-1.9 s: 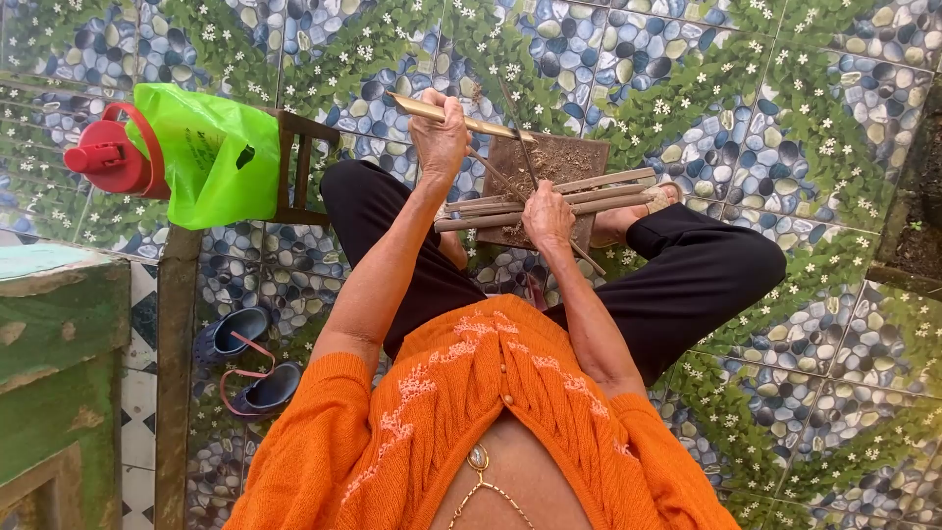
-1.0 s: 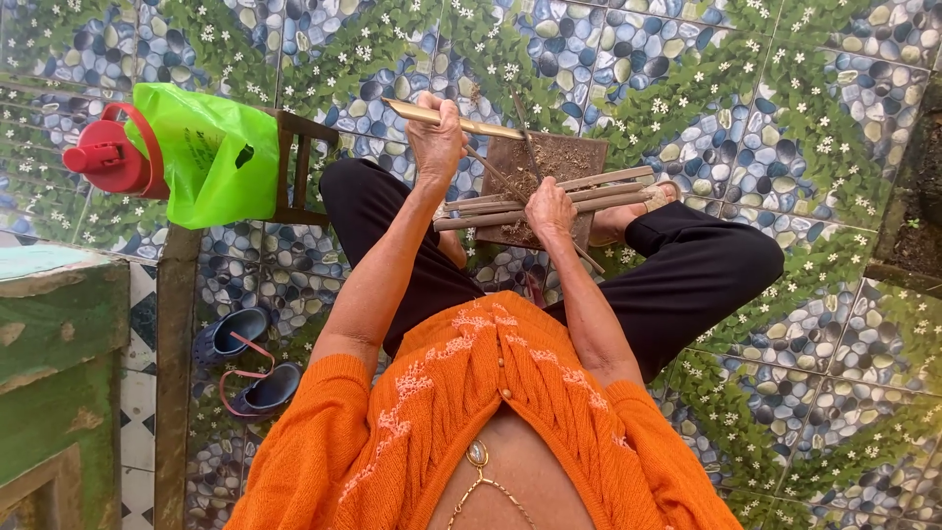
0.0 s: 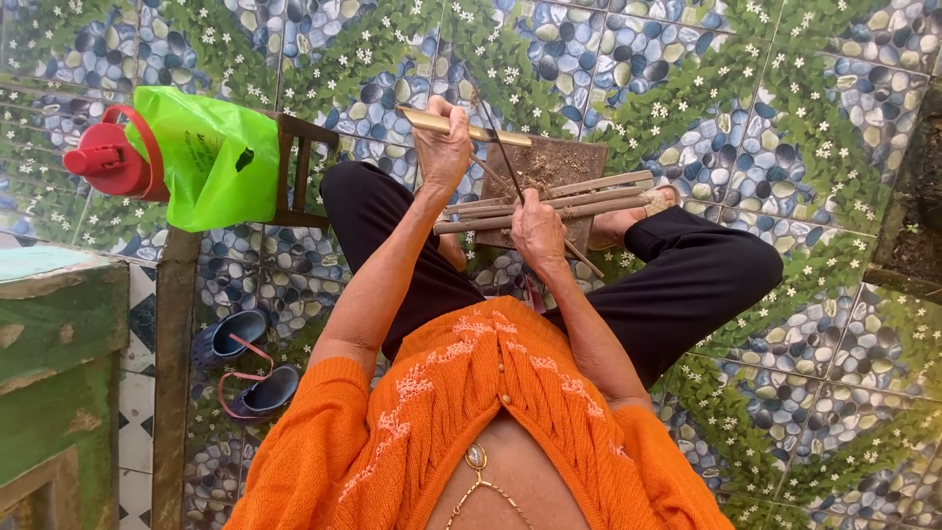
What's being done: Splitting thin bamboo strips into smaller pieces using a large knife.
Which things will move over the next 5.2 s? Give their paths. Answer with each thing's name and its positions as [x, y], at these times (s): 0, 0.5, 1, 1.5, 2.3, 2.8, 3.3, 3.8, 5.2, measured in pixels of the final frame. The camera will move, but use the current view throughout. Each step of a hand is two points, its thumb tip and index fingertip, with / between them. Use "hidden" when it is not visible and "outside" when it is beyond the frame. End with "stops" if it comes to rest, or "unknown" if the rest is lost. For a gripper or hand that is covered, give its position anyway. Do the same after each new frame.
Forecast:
large dark curved knife: [506, 158] [498, 155] [513, 159] [522, 160] [497, 161] [505, 167] [521, 164] [531, 170] [501, 165]
right hand: [521, 201]/[524, 206] [517, 210]/[513, 212] [528, 207]/[523, 209] [531, 206]/[530, 213] [515, 222]/[514, 224] [521, 219]/[526, 222] [536, 216]/[532, 219] [540, 212]/[541, 213] [515, 219]/[518, 218]

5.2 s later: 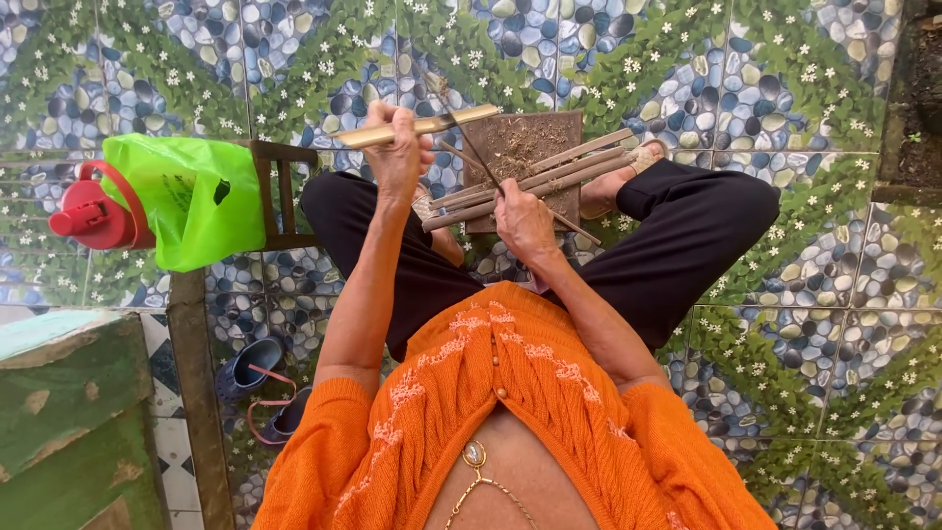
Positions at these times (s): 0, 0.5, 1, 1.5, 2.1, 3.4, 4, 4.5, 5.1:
pale split bamboo strip: [417, 127] [384, 145] [373, 166] [385, 174] [446, 159] [437, 167] [435, 162] [436, 161] [429, 165]
large dark curved knife: [474, 149] [478, 141] [510, 145] [530, 144] [507, 147] [473, 174] [491, 159] [494, 163] [479, 167]
left hand: [403, 110]/[408, 115] [358, 132]/[365, 138] [345, 153]/[352, 158] [359, 163]/[367, 170] [442, 148]/[444, 156] [422, 167]/[434, 162] [418, 159]/[433, 155] [420, 155]/[434, 155] [409, 160]/[425, 157]
right hand: [498, 200]/[501, 199] [507, 192]/[505, 194] [529, 184]/[525, 185] [542, 180]/[538, 185] [522, 192]/[518, 183] [498, 209]/[496, 209] [507, 201]/[510, 200] [511, 199]/[515, 199] [504, 203]/[500, 207]

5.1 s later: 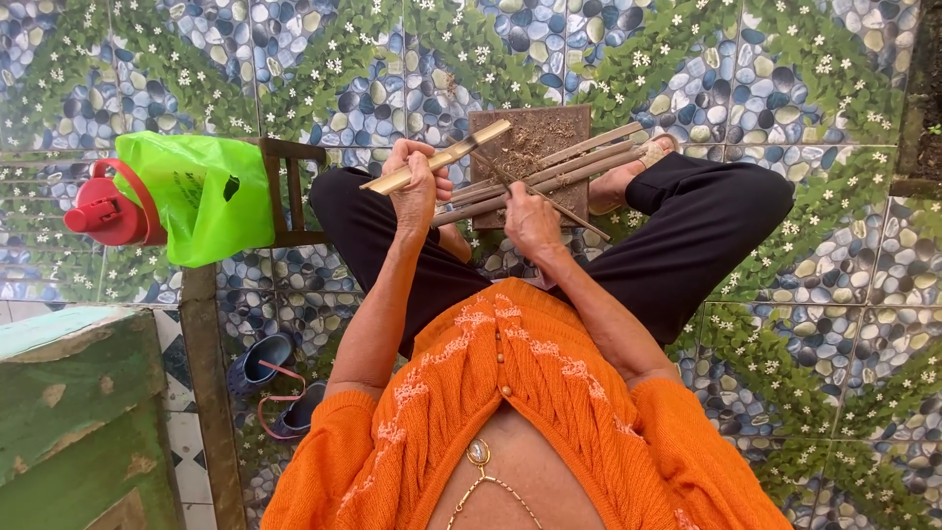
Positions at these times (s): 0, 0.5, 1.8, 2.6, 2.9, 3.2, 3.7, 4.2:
large dark curved knife: [487, 162] [485, 157] [471, 146] [519, 135] [468, 146] [519, 126] [502, 137] [460, 152]
right hand: [513, 198]/[509, 202] [509, 194]/[507, 198] [505, 201]/[505, 195] [537, 180]/[539, 177] [502, 201]/[506, 190] [544, 177]/[539, 174] [528, 192]/[528, 187] [499, 212]/[500, 195]

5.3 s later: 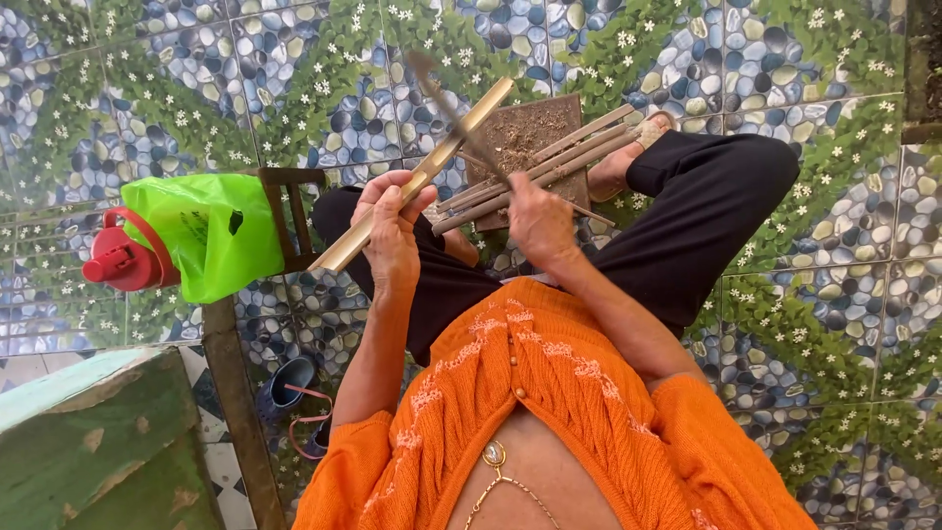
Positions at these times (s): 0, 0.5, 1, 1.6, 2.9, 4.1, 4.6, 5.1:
pale split bamboo strip: [417, 178] [418, 186] [425, 194] [422, 187] [429, 170] [429, 183] [441, 173] [346, 165]
large dark curved knife: [473, 144] [500, 137] [541, 133] [519, 138] [459, 156] [517, 137] [512, 148] [621, 102]
left hand: [394, 188]/[405, 174] [397, 196]/[409, 183] [416, 194]/[428, 183] [406, 187]/[420, 178] [414, 171]/[426, 161] [421, 183]/[435, 178] [438, 168]/[446, 157] [331, 197]/[334, 167]
right hand: [517, 194]/[511, 191] [529, 178]/[523, 176] [551, 169]/[552, 168] [540, 171]/[537, 171] [507, 199]/[503, 198] [539, 184]/[536, 181] [531, 183]/[525, 187] [608, 146]/[598, 148]

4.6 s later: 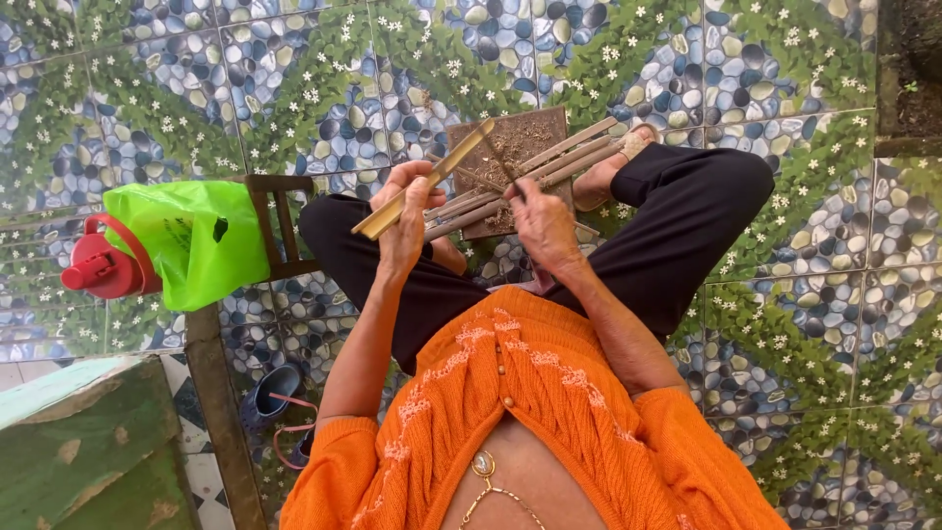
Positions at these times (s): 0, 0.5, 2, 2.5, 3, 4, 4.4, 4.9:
pale split bamboo strip: [427, 183] [331, 174] [431, 183] [437, 175] [424, 192] [413, 182] [411, 192] [402, 211]
large dark curved knife: [497, 159] [602, 117] [492, 162] [451, 167] [502, 154] [461, 159] [478, 153] [530, 142]
left hand: [424, 178]/[431, 168] [314, 206]/[319, 176] [419, 187]/[430, 171] [419, 181]/[431, 164] [404, 199]/[419, 177] [393, 190]/[404, 168] [390, 198]/[401, 177] [378, 219]/[394, 197]
right hand: [516, 193]/[510, 197] [590, 159]/[581, 161] [518, 197]/[513, 195] [500, 212]/[497, 206] [524, 190]/[520, 185] [504, 209]/[500, 201] [512, 199]/[507, 197] [539, 181]/[544, 178]

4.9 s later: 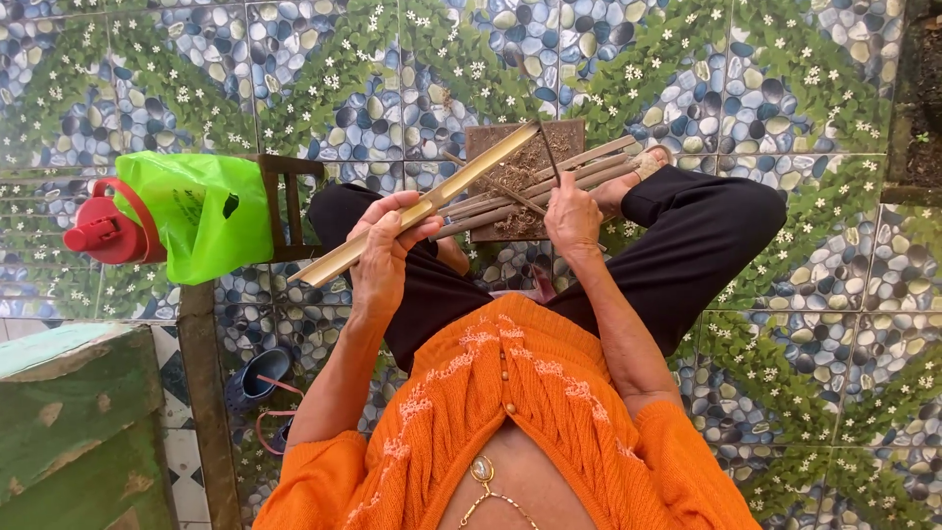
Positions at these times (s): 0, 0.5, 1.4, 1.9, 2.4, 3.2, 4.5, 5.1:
pale split bamboo strip: [419, 208] [442, 179] [435, 194] [451, 186] [441, 200] [435, 188] [422, 210] [413, 213]
large dark curved knife: [549, 152] [469, 172] [509, 161] [469, 171] [533, 166] [495, 160] [536, 148] [536, 148]
left hand: [396, 212]/[413, 192] [426, 183]/[439, 167] [419, 196]/[436, 180] [443, 192]/[457, 180] [434, 205]/[453, 197] [414, 196]/[428, 177] [403, 213]/[418, 197] [392, 221]/[407, 204]
right hand: [554, 191]/[559, 189] [512, 219]/[506, 217] [532, 202]/[528, 200] [511, 221]/[505, 221] [541, 200]/[540, 197] [527, 208]/[521, 205] [551, 191]/[548, 189] [546, 193]/[549, 187]

